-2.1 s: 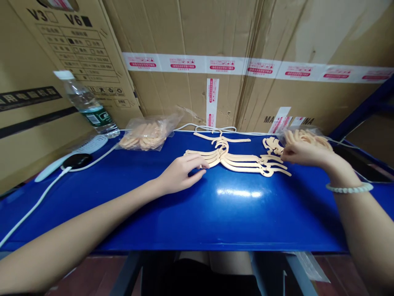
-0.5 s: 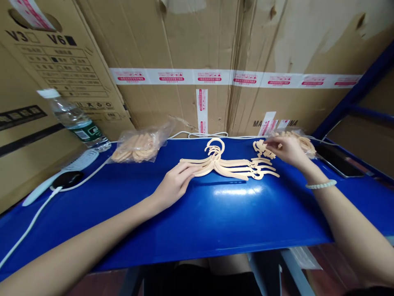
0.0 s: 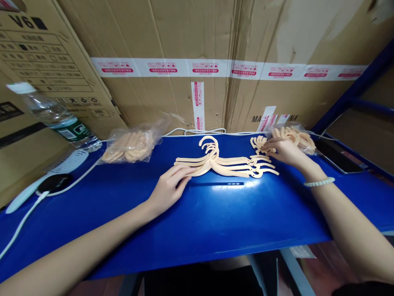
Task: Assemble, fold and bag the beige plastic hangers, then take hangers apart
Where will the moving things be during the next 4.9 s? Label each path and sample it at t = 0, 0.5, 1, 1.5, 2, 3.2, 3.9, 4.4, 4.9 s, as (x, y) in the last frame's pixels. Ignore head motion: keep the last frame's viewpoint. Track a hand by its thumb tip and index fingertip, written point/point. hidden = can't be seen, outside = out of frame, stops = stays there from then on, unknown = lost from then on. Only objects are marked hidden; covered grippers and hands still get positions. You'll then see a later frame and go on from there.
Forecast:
beige plastic hanger: (211, 160) (206, 159) (207, 160) (206, 163) (208, 159) (210, 171) (212, 172) (212, 171) (217, 161)
beige plastic hanger: (212, 168) (212, 168) (212, 168) (212, 168) (212, 168) (212, 168) (212, 168) (212, 168) (217, 157)
stack of beige plastic hangers: (214, 158) (214, 158) (214, 158) (214, 158) (214, 158) (214, 158) (214, 158) (214, 158) (217, 150)
beige hanger end piece: (263, 146) (253, 141) (261, 152) (257, 151) (261, 150) (265, 179) (265, 179) (265, 179) (274, 167)
pile of beige hanger end pieces: (259, 145) (259, 145) (259, 145) (259, 145) (259, 145) (263, 145) (252, 142) (251, 138) (251, 138)
left hand: (190, 176)/(199, 170) (186, 171)/(194, 167) (186, 171)/(194, 167) (185, 171)/(193, 169) (186, 173)/(196, 169) (190, 180)/(192, 180) (191, 180)/(195, 180) (194, 180)/(197, 172) (204, 169)/(205, 153)
right hand: (267, 153)/(260, 151) (266, 138)/(263, 138) (246, 158)/(250, 158) (246, 163)/(245, 165) (245, 160)/(250, 162) (272, 150)/(264, 145) (253, 147)/(246, 140) (242, 156)/(240, 143) (235, 165)/(237, 149)

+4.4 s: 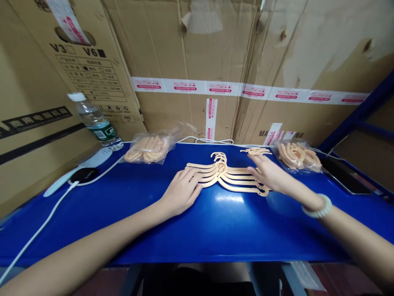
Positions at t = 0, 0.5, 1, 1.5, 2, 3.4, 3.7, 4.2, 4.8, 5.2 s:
beige plastic hanger: (219, 178) (223, 170) (223, 164) stops
beige plastic hanger: (219, 173) (223, 165) (223, 161) stops
stack of beige plastic hangers: (220, 166) (224, 160) (223, 155) stops
beige hanger end piece: (265, 192) (278, 180) (274, 172) (265, 167) stops
beige hanger end piece: hidden hidden hidden hidden hidden hidden hidden (245, 148) (239, 150) (196, 173)
left hand: (202, 185)/(205, 178) (211, 177)/(212, 162) (213, 169)/(213, 158) (212, 189)/(216, 177) (211, 190)/(215, 180) (213, 191)/(213, 174) (214, 196)/(221, 188) (215, 196)/(221, 193) (220, 198)/(226, 186) (209, 172)/(208, 180)
right hand: (247, 166)/(245, 155) (239, 175)/(242, 160) (238, 170)/(241, 156) (236, 182)/(232, 179) (243, 177)/(244, 178) (248, 171)/(252, 158) (253, 158)/(249, 151) (247, 151)/(240, 151) (243, 160)/(232, 154) (227, 190)/(217, 185)

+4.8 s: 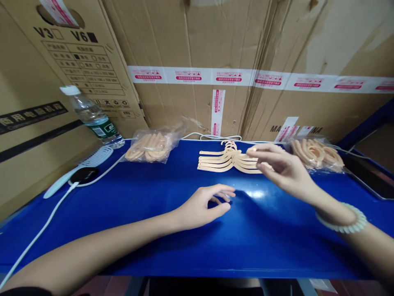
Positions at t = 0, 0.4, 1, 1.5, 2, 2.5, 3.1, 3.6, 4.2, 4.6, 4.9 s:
beige plastic hanger: (233, 165) (233, 165) (234, 166) (245, 161) (249, 164) (247, 165) (244, 169) (247, 154) (235, 177) (237, 179) (235, 173)
beige hanger end piece: (282, 169) (282, 169) (285, 166) hidden hidden hidden (288, 168) (298, 176) (312, 186) (300, 180) (294, 177)
beige hanger end piece: (254, 150) (203, 177) (187, 165) (186, 162) (191, 163) (191, 164) (187, 164) (184, 165) (184, 193) (180, 186) (184, 179)
left hand: (230, 205)/(236, 192) (218, 176)/(216, 184) (207, 170)/(200, 166) (203, 163)/(197, 166) (205, 166)/(199, 170) (207, 170)/(199, 173) (205, 171)/(195, 172) (204, 166)/(196, 166) (228, 230)/(239, 207) (226, 220)/(229, 198) (225, 220)/(229, 195)
right hand: (258, 164)/(245, 156) (238, 196)/(227, 191) (251, 171)/(250, 172) (258, 170)/(255, 167) (259, 170)/(256, 168) (259, 171)/(256, 170) (258, 172)/(254, 172) (257, 170)/(256, 167) (256, 187)/(257, 189) (254, 188)/(256, 191) (254, 179)/(254, 181)

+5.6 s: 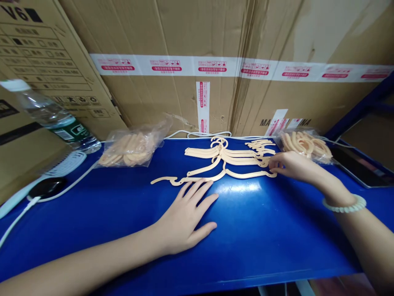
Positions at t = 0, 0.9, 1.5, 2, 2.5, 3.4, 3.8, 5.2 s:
beige hanger end piece: (275, 173) (271, 172) (270, 171) hidden hidden (263, 170) (273, 171) (273, 171)
left hand: (213, 223)/(218, 197) (212, 219)/(208, 189) (214, 226)/(221, 201) (214, 226)/(221, 203) (213, 226)/(220, 202) (214, 226)/(220, 202) (213, 226)/(220, 203) (214, 224)/(225, 203)

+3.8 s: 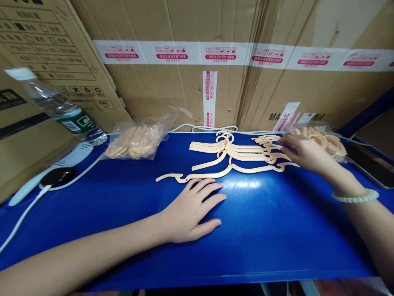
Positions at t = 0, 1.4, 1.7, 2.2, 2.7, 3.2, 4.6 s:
beige plastic hanger: (227, 152) (227, 152) (227, 152) (226, 150) (229, 145) (248, 150) (242, 154)
beige hanger end piece: hidden (270, 128) (236, 169) (198, 177) (172, 152) (177, 151) (168, 156)
left hand: (219, 221)/(225, 199) (220, 219)/(231, 199) (227, 211)/(232, 197) (216, 183)/(210, 187) (193, 156)/(186, 156) (195, 158)/(190, 161) (193, 163)/(182, 165)
right hand: (282, 147)/(279, 144) (266, 127)/(261, 128) (252, 172)/(249, 171) (247, 163)/(240, 163) (253, 155)/(256, 156) (270, 158)/(270, 154) (262, 171)/(263, 169)

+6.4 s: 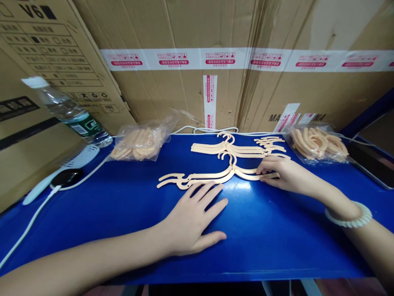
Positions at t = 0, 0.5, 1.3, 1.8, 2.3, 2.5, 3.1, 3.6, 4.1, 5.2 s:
left hand: (225, 237)/(228, 202) (224, 232)/(226, 200) (223, 229)/(227, 202) (223, 228)/(228, 211) (222, 228)/(228, 212) (221, 225)/(225, 214) (218, 212)/(207, 218) (216, 206)/(213, 211) (216, 209)/(208, 216) (212, 204)/(221, 207)
right hand: (262, 177)/(259, 177) (261, 176)/(258, 170) (262, 178)/(259, 171) (248, 209)/(256, 207) (249, 209)/(253, 207) (249, 208)/(254, 207) (250, 209)/(254, 207) (249, 209)/(255, 206) (249, 208)/(254, 206) (263, 155)/(262, 153)

